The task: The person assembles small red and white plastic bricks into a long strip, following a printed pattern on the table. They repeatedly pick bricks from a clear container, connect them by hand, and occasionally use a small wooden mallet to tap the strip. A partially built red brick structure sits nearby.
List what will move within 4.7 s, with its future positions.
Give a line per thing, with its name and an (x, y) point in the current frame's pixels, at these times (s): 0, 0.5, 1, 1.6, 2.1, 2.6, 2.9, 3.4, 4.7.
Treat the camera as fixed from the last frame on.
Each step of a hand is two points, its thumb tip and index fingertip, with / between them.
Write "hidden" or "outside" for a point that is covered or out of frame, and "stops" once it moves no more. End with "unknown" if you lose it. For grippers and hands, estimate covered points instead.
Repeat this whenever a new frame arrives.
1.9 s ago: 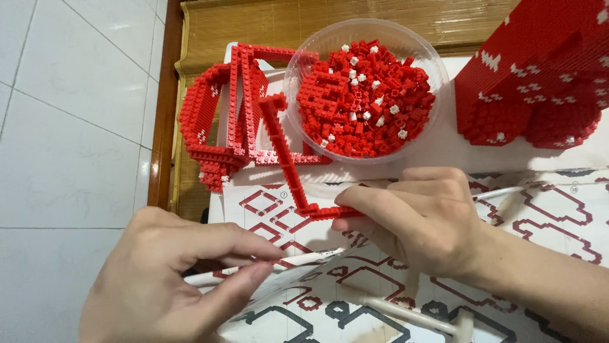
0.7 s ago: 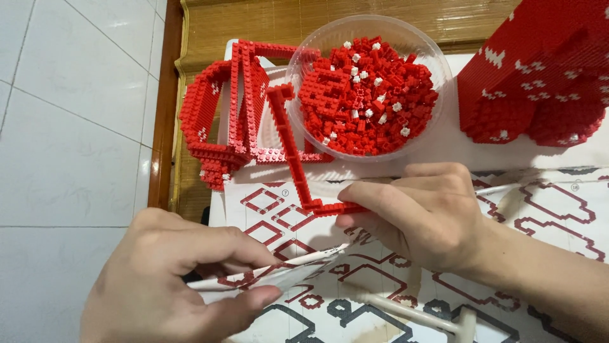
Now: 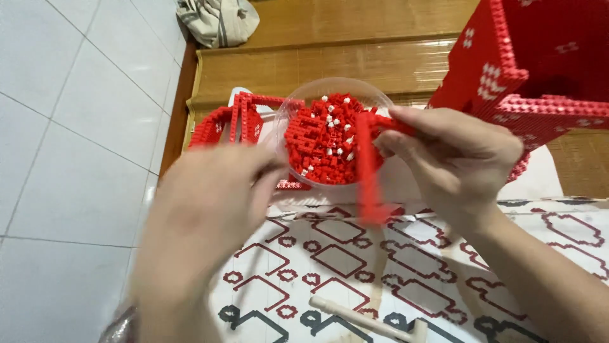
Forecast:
L-shaped red brick strip: (366, 157) (343, 182) (437, 196) (418, 189) (429, 227) (472, 199) (487, 186) (504, 172) (510, 160)
small red brick: hidden hidden hidden hidden hidden (358, 142) (378, 141) (376, 145) (383, 152)
left hand: (278, 174)/(280, 178) (358, 154)/(347, 165) (338, 166)/(359, 154) (344, 166)/(361, 166) (349, 167)/(358, 173) (357, 150)/(363, 140) (370, 150)/(378, 120) (369, 153)/(373, 122) (375, 155)/(383, 131)
right hand: (387, 138)/(399, 111) (377, 169)/(378, 144) (440, 166)/(448, 141) (405, 175)/(403, 150) (386, 198)/(371, 189) (406, 183)/(375, 173) (409, 170)/(402, 154) (420, 164)/(386, 143) (418, 161)/(394, 150)

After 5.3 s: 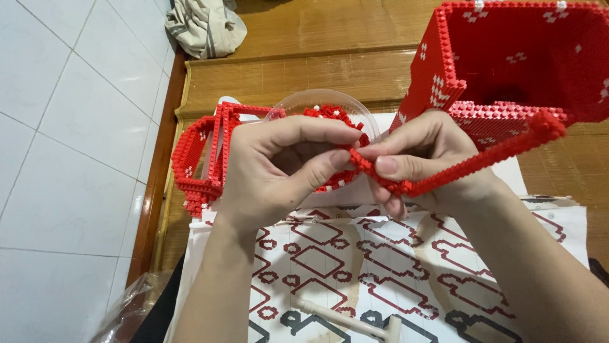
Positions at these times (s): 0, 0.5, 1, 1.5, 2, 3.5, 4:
L-shaped red brick strip: (457, 171) (462, 171) (454, 172) (433, 167) (439, 175) (441, 275) (437, 273)
small wooden mallet: (354, 323) (354, 323) (354, 323) (354, 323) (354, 323) (385, 263) (390, 264)
small red brick: (355, 156) (354, 162) (349, 160) (347, 144) (349, 148) hidden hidden
left hand: (349, 158)/(353, 136) (348, 165)/(353, 142) (343, 161)/(350, 139) (334, 141)/(345, 132) (335, 139)/(347, 138) (369, 259)/(391, 246) (373, 259)/(388, 254)
right hand: (380, 170)/(360, 160) (383, 172)/(360, 163) (375, 169)/(354, 162) (369, 155)/(349, 136) (369, 162)/(349, 143) (432, 298)/(415, 244) (430, 295)/(411, 238)

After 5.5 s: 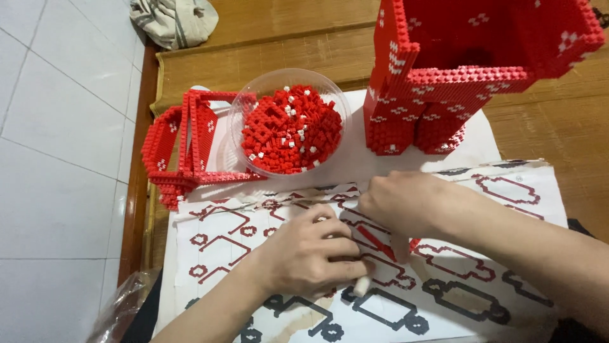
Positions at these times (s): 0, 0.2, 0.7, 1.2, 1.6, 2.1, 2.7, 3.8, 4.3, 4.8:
L-shaped red brick strip: (383, 246) (383, 247) (382, 242) (381, 233) (340, 241) (370, 242) (390, 246) (318, 217) (345, 99) (346, 256)
printed paper pattern sheet: (373, 274) (373, 274) (356, 265) (352, 266) (362, 256) (341, 270) (335, 257) (356, 258) (356, 257) (330, 261)
small wooden mallet: (358, 278) (358, 273) (345, 270) stops
left hand: (362, 271)/(365, 269) (339, 276)/(357, 266) (228, 202)/(241, 194) (217, 215)/(231, 214) (234, 218)/(246, 215) (232, 251)/(245, 260) (241, 256)/(241, 236) (228, 242)/(235, 220) (229, 242)/(234, 221) (234, 258)/(234, 240)
right hand: (400, 269)/(385, 212) (391, 236)/(355, 237) (395, 229)/(394, 243) (371, 274)/(366, 251) (337, 201)/(359, 185) (280, 262)/(307, 224) (317, 210)/(311, 212) (337, 191)/(304, 152) (327, 198)/(345, 131) (313, 212)/(323, 198)

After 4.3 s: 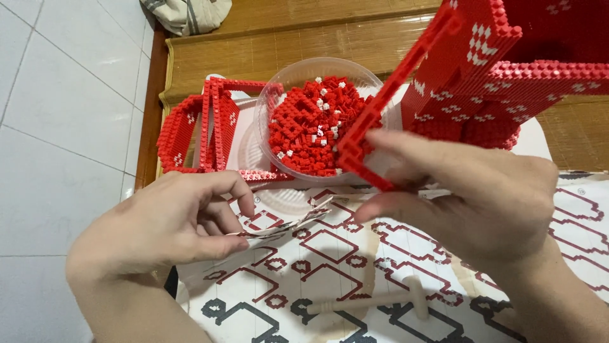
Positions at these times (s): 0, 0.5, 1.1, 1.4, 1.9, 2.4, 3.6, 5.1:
L-shaped red brick strip: (379, 103) (372, 275) (408, 270) (412, 252) (414, 238) (420, 206) (410, 192) (398, 166)
printed paper pattern sheet: (381, 274) (361, 287) (377, 298) (376, 296) (375, 293) (366, 290) (361, 288) (356, 280)
left hand: (240, 249)/(246, 226) (249, 269)/(248, 250) (251, 253)/(252, 239) (246, 254)/(250, 233) (247, 253)/(252, 228) (254, 246)/(256, 227) (239, 243)/(272, 260) (242, 240)/(266, 256)
right hand: (352, 210)/(378, 139) (337, 225)/(346, 209) (284, 251)/(336, 242) (292, 243)/(337, 234) (301, 243)/(341, 232) (309, 248)/(340, 231) (301, 250)/(344, 227) (303, 244)/(345, 229)

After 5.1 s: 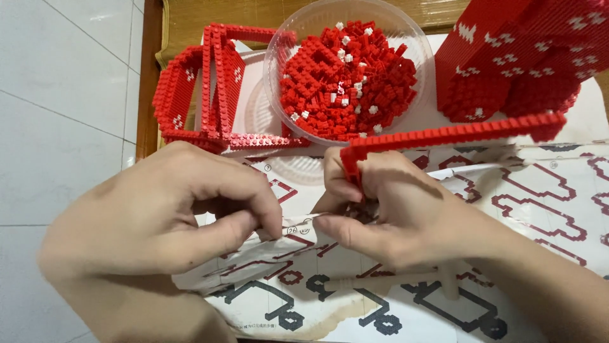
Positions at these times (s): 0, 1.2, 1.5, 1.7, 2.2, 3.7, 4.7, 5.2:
L-shaped red brick strip: (433, 137) (425, 163) (396, 151) (432, 139) (528, 145) (411, 159) (391, 203) (395, 202)
printed paper pattern sheet: (381, 274) (425, 261) stops
red brick lattice piece: (310, 69) hidden hidden hidden hidden hidden hidden (272, 77)
left hand: (244, 223)/(273, 240) (298, 112)/(326, 81) (326, 114)/(338, 99) (330, 124)/(342, 107) (328, 99)/(343, 88) (296, 103)/(312, 69) (295, 53)/(313, 13) (274, 115)/(287, 53)
right hand: (314, 227)/(365, 211) (446, 125)/(458, 47) (425, 158)/(442, 129) (479, 139)/(507, 107) (572, 111)/(571, 66) (396, 133)/(371, 105) (357, 189)/(349, 175) (351, 190)/(339, 179)

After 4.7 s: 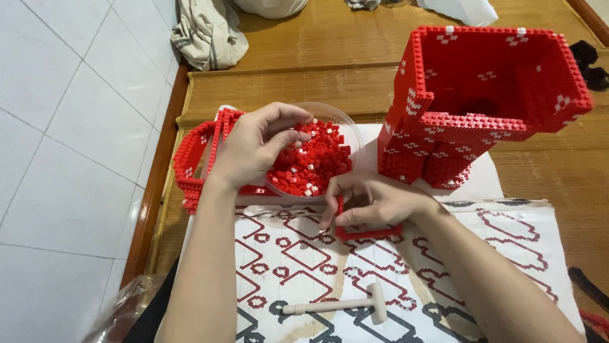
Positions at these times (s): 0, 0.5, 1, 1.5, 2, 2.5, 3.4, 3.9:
L-shaped red brick strip: (357, 234) (360, 234) (359, 233) (360, 233) (363, 232) (363, 232) (466, 236) (443, 198)
small red brick: hidden hidden hidden hidden (290, 124) (305, 130) (346, 148) (362, 253)
red brick lattice piece: hidden (282, 147) (341, 131) stops
left hand: (297, 133)/(309, 112) (280, 170)/(292, 130) (291, 116)/(302, 122) (290, 164)/(293, 149) (302, 124)/(320, 112) (305, 121)/(313, 115) (346, 160)/(342, 145) (399, 289)/(445, 206)
right hand: (333, 223)/(329, 213) (329, 223)/(322, 216) (326, 223)/(320, 213) (328, 222)/(323, 216) (330, 221)/(326, 216) (331, 220)/(327, 215) (471, 196)/(465, 183) (442, 175)/(413, 174)

